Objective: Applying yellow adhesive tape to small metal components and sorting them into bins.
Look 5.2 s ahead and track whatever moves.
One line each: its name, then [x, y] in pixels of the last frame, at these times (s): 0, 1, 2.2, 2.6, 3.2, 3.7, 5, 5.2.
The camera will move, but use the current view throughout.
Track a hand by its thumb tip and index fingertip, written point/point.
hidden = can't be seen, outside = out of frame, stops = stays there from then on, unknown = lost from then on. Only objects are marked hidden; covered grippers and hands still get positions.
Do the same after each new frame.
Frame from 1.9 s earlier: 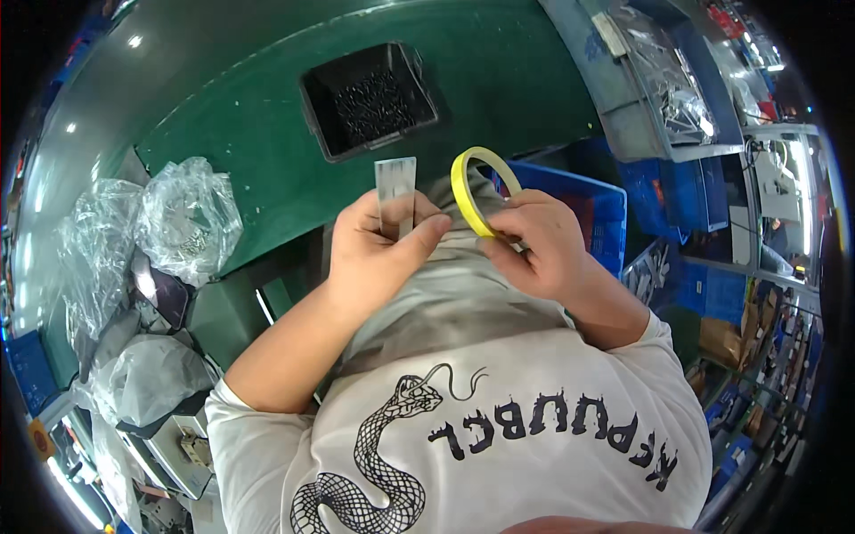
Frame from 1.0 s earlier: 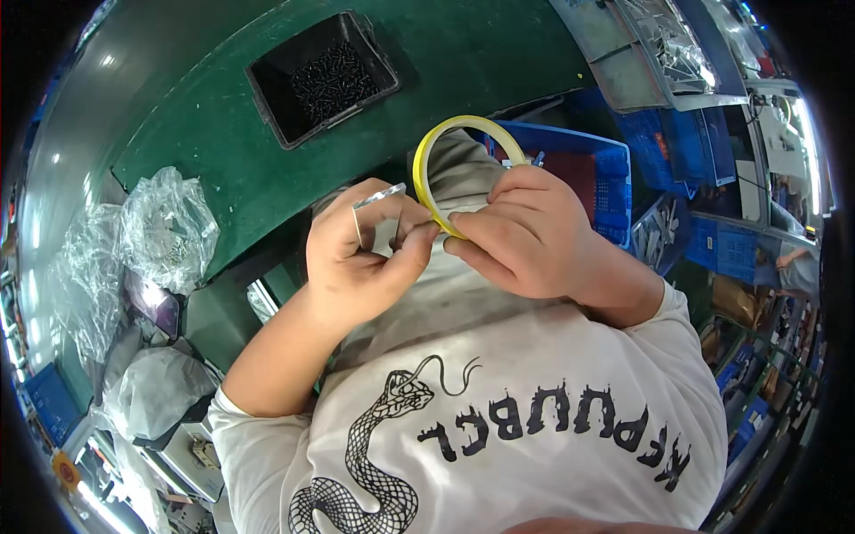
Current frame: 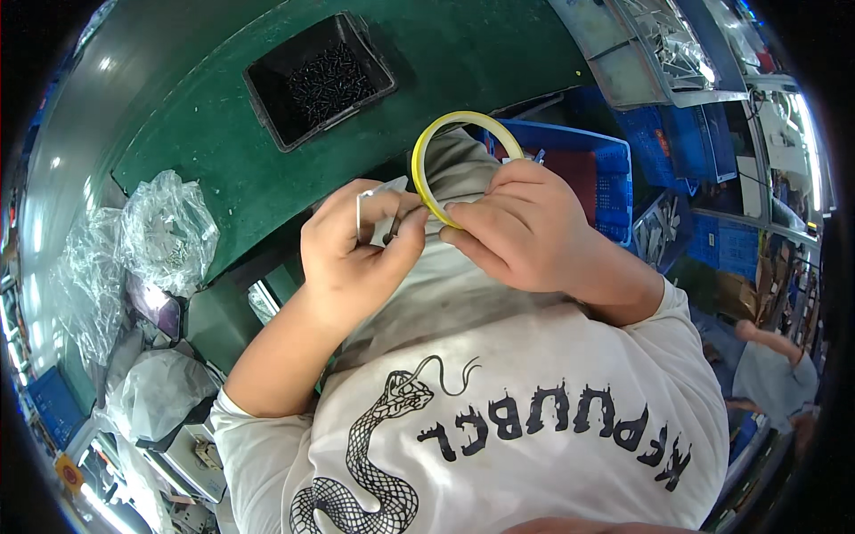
yellow tape roll: [468, 172] [470, 169] [462, 180] [469, 166] [465, 165] [465, 166] [484, 182] [481, 180]
flat metal strip with holes: [381, 211] [384, 210] [413, 218] [421, 215] [419, 184] [417, 188] [424, 193] [423, 190]
left hand: [416, 217]/[406, 210] [417, 211]/[406, 203] [411, 219]/[412, 211] [424, 231]/[422, 220] [418, 202]/[410, 201] stops
right hand: [454, 236]/[457, 215] [452, 232]/[453, 213] [454, 238]/[448, 222] [454, 220]/[442, 204] [454, 184]/[458, 174] [456, 181]/[458, 172] [453, 186]/[451, 171] [451, 185]/[448, 164]

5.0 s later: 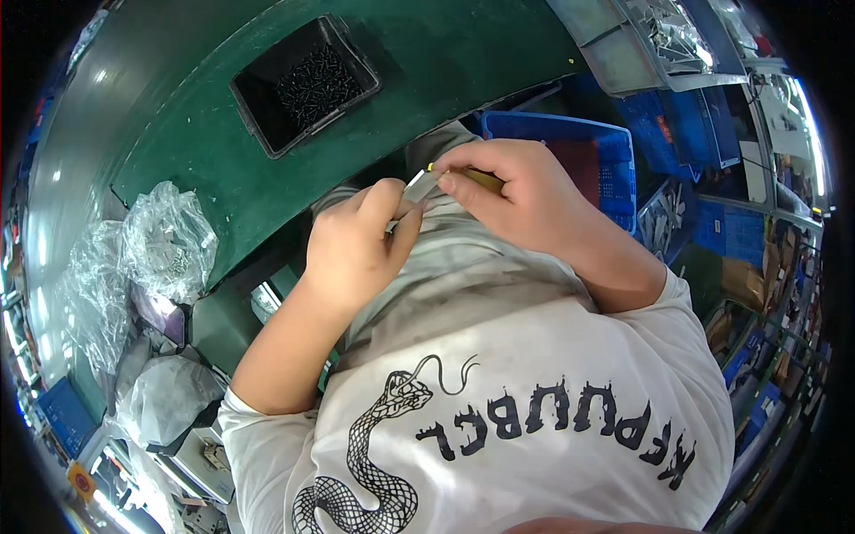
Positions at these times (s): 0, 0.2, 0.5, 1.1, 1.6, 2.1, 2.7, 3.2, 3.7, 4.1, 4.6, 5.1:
yellow tape roll: [476, 178] [473, 176] [473, 173] [448, 140] [451, 145] [449, 170] [448, 151] [458, 148] [467, 149] [467, 146] [466, 147] [459, 149]
flat metal strip with holes: [417, 191] [416, 189] [403, 186] [386, 175] [383, 187] [388, 182] [371, 173] [371, 194] [374, 181] [375, 186] [373, 194] [370, 210]
left hand: [416, 212]/[398, 204] [412, 207]/[398, 198] [410, 207]/[393, 179] [383, 171]/[403, 168] [378, 171]/[402, 166] [412, 201]/[387, 171] [375, 172]/[374, 138] [365, 167]/[382, 145] [372, 166]/[384, 145] [371, 165]/[385, 145] [370, 168]/[385, 145] [368, 166]/[389, 168]
right hand: [445, 183]/[443, 168] [442, 182]/[439, 161] [444, 182]/[437, 134] [461, 181]/[433, 146] [464, 177]/[435, 145] [465, 180]/[436, 152] [460, 194]/[428, 165] [472, 186]/[440, 157] [478, 190]/[445, 160] [478, 184]/[447, 156] [475, 180]/[444, 153] [471, 180]/[437, 160]

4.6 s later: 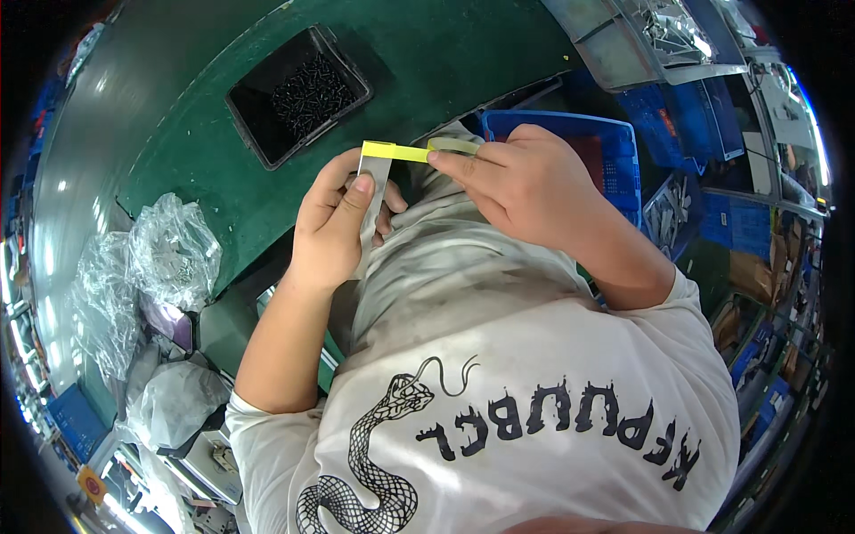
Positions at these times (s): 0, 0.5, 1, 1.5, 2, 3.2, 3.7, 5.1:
yellow tape roll: [461, 151] [454, 153] [448, 99] [391, 26] [388, 37] [371, 27] [423, 71] [322, 247]
flat metal strip with holes: [370, 200] [367, 216] [362, 197] [337, 127] [334, 126] [323, 110] [337, 178] [297, 339]
thin steel cutter blade: [345, 52] [345, 52] [345, 52] [345, 52] [345, 52] [345, 52] [345, 52] [401, 129]
left hand: [365, 176]/[380, 151] [363, 173]/[385, 174] [345, 125]/[366, 144] [312, 45]/[312, 81] [310, 47]/[311, 77] [308, 36]/[297, 61] [321, 85]/[331, 117] [287, 267]/[303, 276]
right hand: [471, 183]/[438, 157] [468, 183]/[432, 165] [460, 140]/[414, 124] [399, 47]/[363, 41] [391, 61]/[359, 54] [376, 46]/[354, 43] [430, 109]/[389, 92] [433, 153]/[402, 116]

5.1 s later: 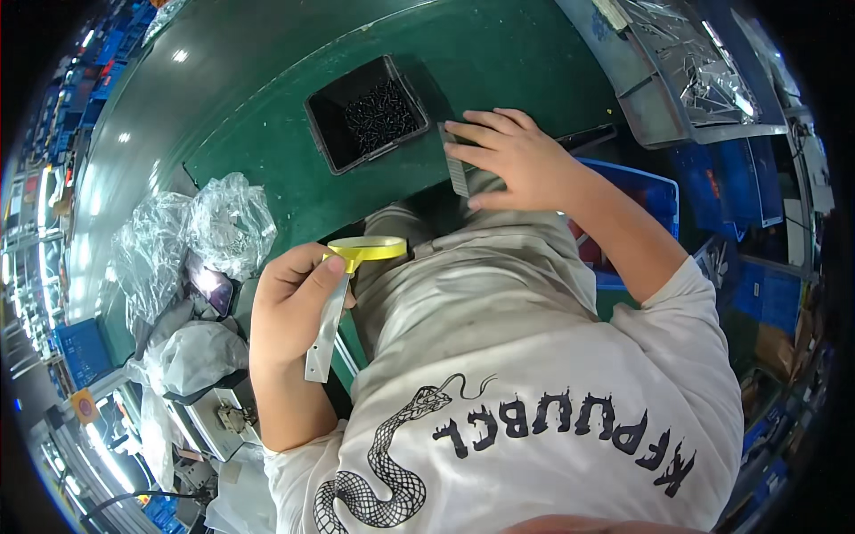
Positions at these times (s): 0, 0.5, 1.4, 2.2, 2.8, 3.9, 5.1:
yellow tape roll: [367, 248] [370, 248] [376, 255] [390, 257] [384, 259] [371, 245] [445, 215]
flat metal strip with holes: [329, 320] [334, 319] [332, 321] [334, 322] [334, 321] [342, 318] [369, 278]
thin steel cutter blade: [453, 160] [484, 149] [409, 49] [395, 84] [401, 86] [400, 79] [407, 87]
left hand: [334, 259]/[346, 269] [343, 255]/[354, 268] [343, 259]/[354, 267] [344, 258]/[354, 270] [345, 261]/[354, 270] [359, 255]/[368, 262] [379, 201]/[391, 217]
right hand: [478, 185]/[455, 149] [491, 141]/[477, 140] [433, 57]/[414, 46] [426, 89]/[416, 81] [430, 98]/[415, 86] [444, 112]/[415, 99] [428, 199]/[400, 197]

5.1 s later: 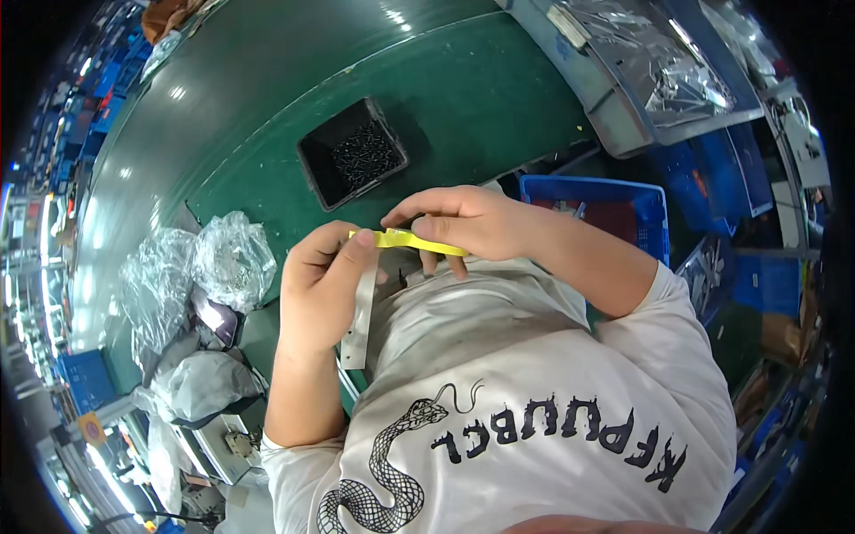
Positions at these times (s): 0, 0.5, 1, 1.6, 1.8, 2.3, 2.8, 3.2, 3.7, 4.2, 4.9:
yellow tape roll: [427, 243] [454, 178] hidden hidden hidden hidden [418, 110] [463, 124] stops
flat metal strip with holes: [361, 303] [378, 249] [405, 193] [403, 185] [401, 188] [398, 182] [401, 183] [389, 199] [374, 272] [423, 265] hidden
left hand: [366, 233]/[378, 247] [375, 181]/[384, 197] [373, 129]/[380, 151] [368, 123]/[373, 141] [368, 124]/[375, 140] [366, 118]/[372, 135] [367, 123]/[374, 138] [338, 167]/[358, 171] [337, 200]/[369, 217] [414, 229]/[435, 239] [424, 273]/[428, 243]
right hand: [411, 229]/[387, 228] [432, 187]/[427, 179] [414, 125]/[426, 123] [407, 116]/[418, 116] [407, 116]/[416, 118] [403, 113]/[413, 114] [407, 114]/[417, 114] [444, 150]/[437, 142] [449, 155]/[435, 131] [433, 288]/[431, 272] [688, 142]/[694, 135]

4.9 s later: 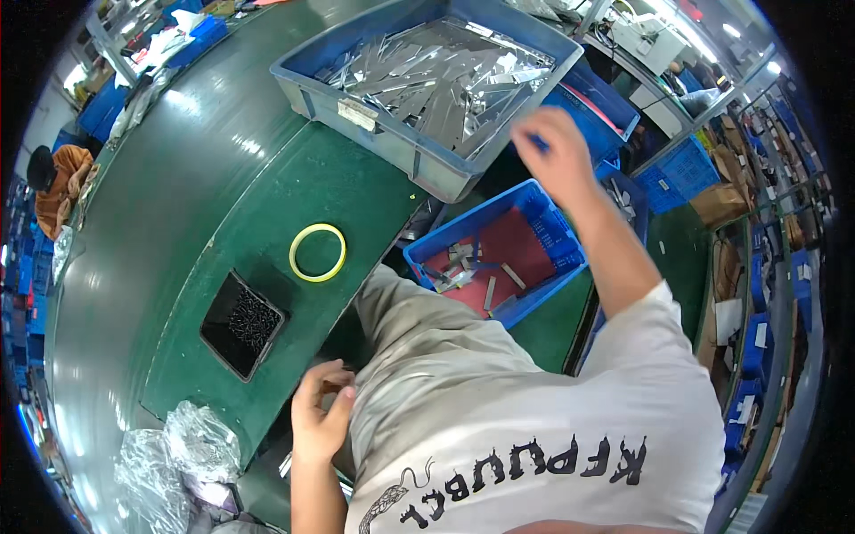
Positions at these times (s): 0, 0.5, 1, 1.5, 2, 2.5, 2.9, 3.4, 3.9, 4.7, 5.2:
yellow tape roll: [318, 252] [318, 252] [318, 252] [318, 252] [321, 265] [345, 346] [344, 347] [344, 358] [343, 352] [341, 358] [335, 360]
flat metal strip with holes: hidden [474, 101] [429, 66] [302, 406] [316, 381] [327, 379] [329, 378] [328, 383] [329, 414] [325, 396] [328, 375]
left hand: [348, 391]/[338, 366] [343, 391]/[337, 373] [355, 397]/[358, 376] [282, 391]/[302, 377] [313, 371]/[322, 374] [331, 382]/[339, 377] [337, 381]/[343, 384] [334, 376]/[346, 389] [318, 391]/[334, 395] [329, 383]/[326, 379] [332, 380]/[324, 366]
right hand: [514, 141]/[516, 131] [499, 92]/[491, 93] [475, 33]/[471, 30] [379, 401]/[369, 411] [335, 284]/[334, 277] [368, 364]/[363, 348] [366, 364]/[361, 352] [367, 376]/[361, 364] [367, 373]/[348, 362] [367, 363]/[339, 362] [362, 370]/[333, 368]

